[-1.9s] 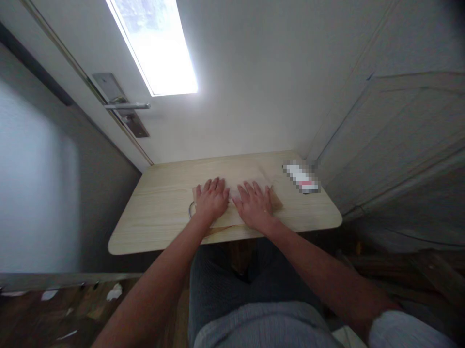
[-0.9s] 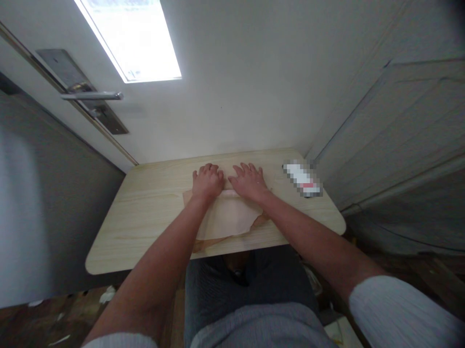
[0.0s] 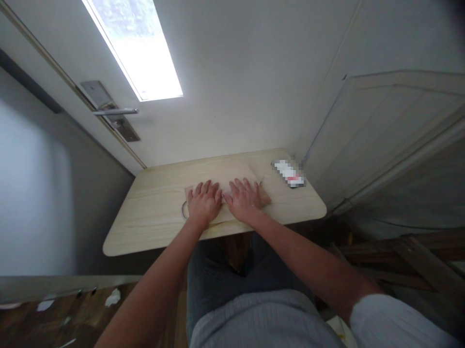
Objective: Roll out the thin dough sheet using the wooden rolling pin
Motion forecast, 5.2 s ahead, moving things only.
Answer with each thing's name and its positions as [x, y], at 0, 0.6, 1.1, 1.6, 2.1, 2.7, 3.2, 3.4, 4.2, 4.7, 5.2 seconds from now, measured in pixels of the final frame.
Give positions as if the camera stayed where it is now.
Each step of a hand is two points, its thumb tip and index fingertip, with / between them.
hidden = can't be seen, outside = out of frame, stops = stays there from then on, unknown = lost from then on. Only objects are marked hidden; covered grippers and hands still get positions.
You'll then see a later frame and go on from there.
wooden rolling pin: [224, 199] [224, 201] [221, 186] [219, 183] [219, 186] [224, 197] [225, 200] [223, 196] [215, 185] [216, 186] [220, 193]
left hand: [220, 192]/[219, 185] [220, 194]/[218, 187] [218, 180]/[216, 174] [213, 170]/[213, 169] [212, 172]/[212, 172] [218, 192]/[215, 186] [219, 197]/[212, 191] [218, 193]/[212, 188] [210, 174]/[207, 171] [209, 175]/[208, 174] [214, 186]/[211, 182]
right hand: [226, 194]/[230, 183] [226, 195]/[230, 185] [224, 178]/[227, 171] [222, 164]/[228, 163] [225, 167]/[228, 164] [230, 187]/[231, 180] [229, 190]/[231, 183] [227, 186]/[230, 179] [216, 170]/[223, 163] [217, 170]/[224, 164] [224, 179]/[228, 175]

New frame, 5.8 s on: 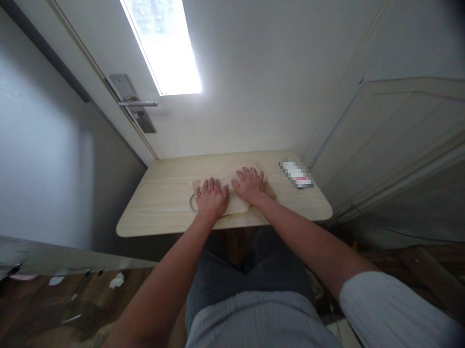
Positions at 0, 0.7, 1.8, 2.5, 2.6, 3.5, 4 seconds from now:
wooden rolling pin: [230, 189] [223, 181] [224, 182] [229, 190] [230, 190] [225, 182] [223, 179]
left hand: [226, 188]/[219, 181] [217, 172]/[214, 168] [218, 173]/[216, 171] [224, 186]/[218, 178] [224, 186]/[219, 179] [220, 172]/[216, 167] [220, 169]/[215, 166]
right hand: [234, 180]/[237, 173] [224, 168]/[230, 162] [229, 168]/[234, 164] [234, 180]/[241, 173] [233, 181]/[240, 174] [229, 170]/[231, 163] [224, 167]/[229, 161]

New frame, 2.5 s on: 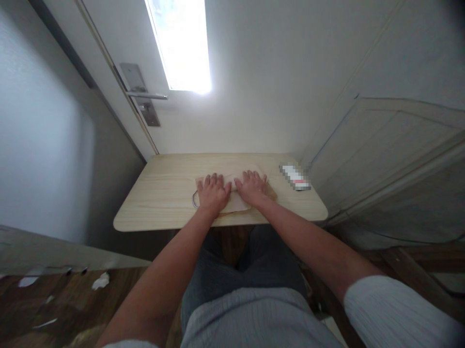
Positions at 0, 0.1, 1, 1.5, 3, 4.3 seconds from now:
wooden rolling pin: [232, 189] [233, 188] [228, 181] [225, 178] [232, 186] [226, 178]
left hand: [229, 184]/[222, 176] [229, 184]/[222, 177] [224, 170]/[220, 166] [223, 167]/[218, 164] [231, 183]/[223, 177] [224, 169]/[220, 163]
right hand: [237, 179]/[244, 173] [237, 179]/[242, 173] [232, 169]/[234, 163] [227, 166]/[232, 161] [235, 180]/[244, 172] [228, 164]/[234, 160]

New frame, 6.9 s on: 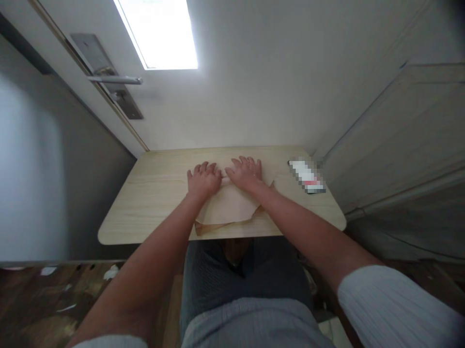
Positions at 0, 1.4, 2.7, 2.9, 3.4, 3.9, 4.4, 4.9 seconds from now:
wooden rolling pin: [225, 181] [230, 192] [247, 196] [257, 193] [257, 183] [261, 165] [285, 170] [312, 170]
thin dough sheet: [230, 196] [230, 196] [230, 196] [230, 192] [230, 188] [229, 180] [231, 177] [238, 199]
left hand: [219, 171]/[216, 164] [225, 189]/[221, 179] [195, 218]/[186, 208] [197, 211]/[189, 203] [212, 210]/[203, 195] [219, 206]/[225, 196] [214, 202]/[220, 194] [211, 223]/[218, 211]
right hand: [228, 168]/[233, 161] [234, 185]/[244, 171] [263, 214]/[263, 208] [261, 218]/[264, 216] [247, 214]/[251, 208] [247, 187]/[253, 187] [268, 174]/[270, 172] [285, 191]/[286, 192]

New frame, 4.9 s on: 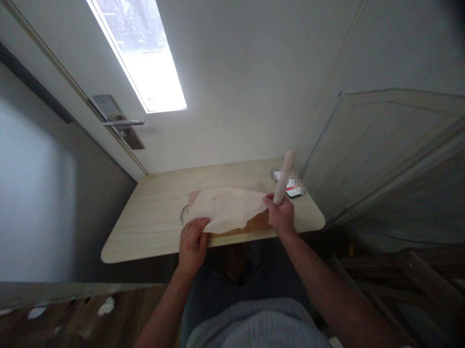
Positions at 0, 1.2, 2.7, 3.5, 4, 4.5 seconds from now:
wooden rolling pin: [284, 178] [291, 215] [224, 212] [221, 205] [219, 198] [222, 203]
thin dough sheet: [227, 209] [234, 221] [226, 220] stops
left hand: [204, 232]/[210, 221] [200, 251]/[207, 238] [194, 219]/[197, 210] [216, 201]/[212, 193] [210, 189]/[209, 183] [215, 204]/[211, 194]
right hand: [265, 198]/[267, 199] [277, 232]/[281, 232] [237, 212]/[232, 201] [228, 191]/[227, 184] [223, 182]/[225, 175] [230, 196]/[233, 188]

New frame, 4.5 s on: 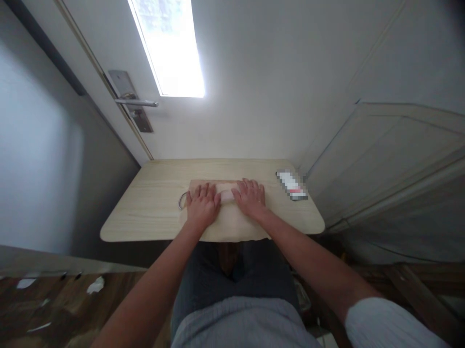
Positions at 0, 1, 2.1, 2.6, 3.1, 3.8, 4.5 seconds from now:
wooden rolling pin: [226, 196] [223, 190] [223, 186] [223, 189] [226, 199] [213, 197] [210, 189]
left hand: [219, 196]/[215, 186] [217, 182]/[214, 176] [214, 176]/[212, 180] [217, 183]/[215, 178] [222, 205]/[220, 197] [208, 199]/[203, 188] [202, 181]/[201, 176]
right hand: [234, 190]/[238, 182] [231, 180]/[233, 173] [228, 172]/[235, 179] [231, 181]/[236, 182] [233, 199]/[238, 190] [220, 185]/[223, 176] [213, 173]/[218, 167]

